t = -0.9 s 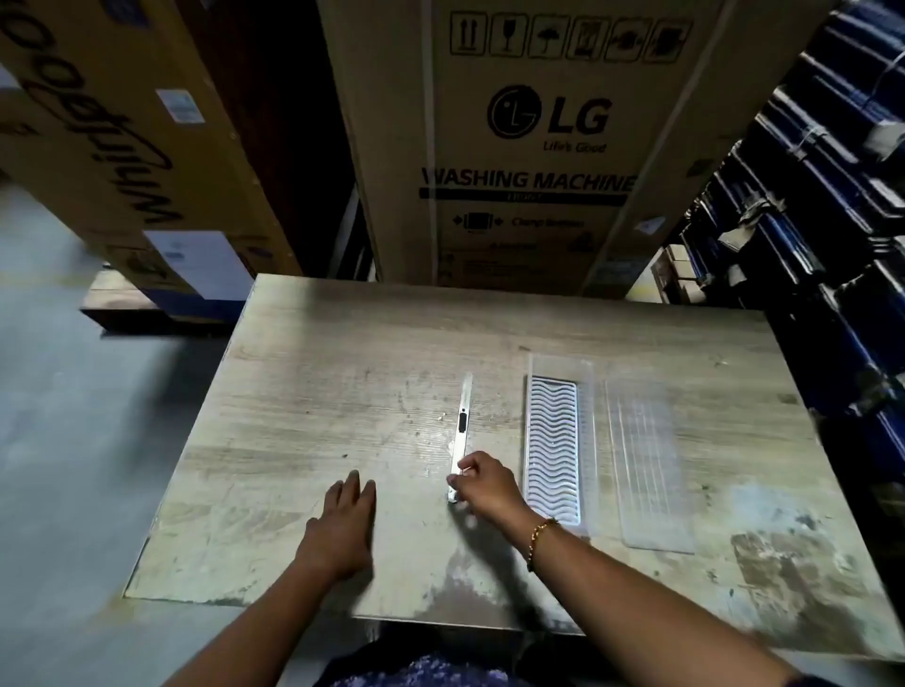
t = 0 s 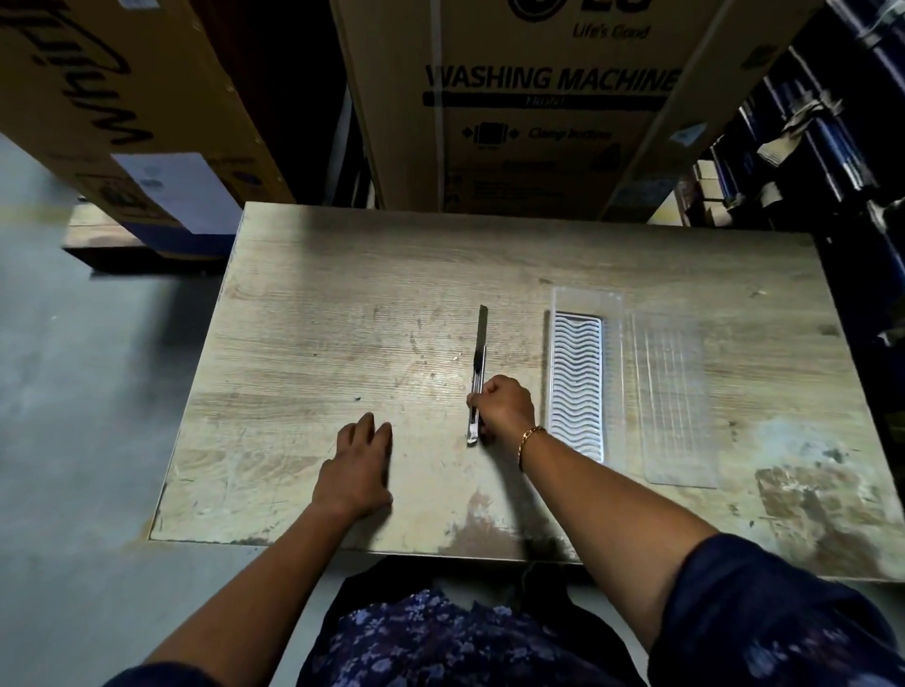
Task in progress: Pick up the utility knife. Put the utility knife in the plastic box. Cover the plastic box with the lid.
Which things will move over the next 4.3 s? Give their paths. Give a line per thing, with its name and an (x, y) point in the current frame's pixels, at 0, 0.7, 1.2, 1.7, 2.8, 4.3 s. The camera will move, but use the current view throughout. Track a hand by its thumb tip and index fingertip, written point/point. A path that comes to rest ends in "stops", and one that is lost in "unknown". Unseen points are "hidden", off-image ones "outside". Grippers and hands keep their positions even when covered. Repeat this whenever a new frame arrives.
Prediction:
silver utility knife: (478, 382) (560, 319) (582, 309) (584, 314) (628, 378) (577, 397)
left hand: (384, 498)/(384, 430) (387, 501)/(386, 431) (388, 497)/(386, 432) (389, 498)/(386, 430) (447, 491)/(442, 417) (487, 468)/(471, 420)
right hand: (471, 399)/(483, 401) (568, 329)/(545, 347) (589, 311)/(559, 312) (590, 342)/(570, 299) (629, 413)/(606, 366) (655, 382)/(669, 370)

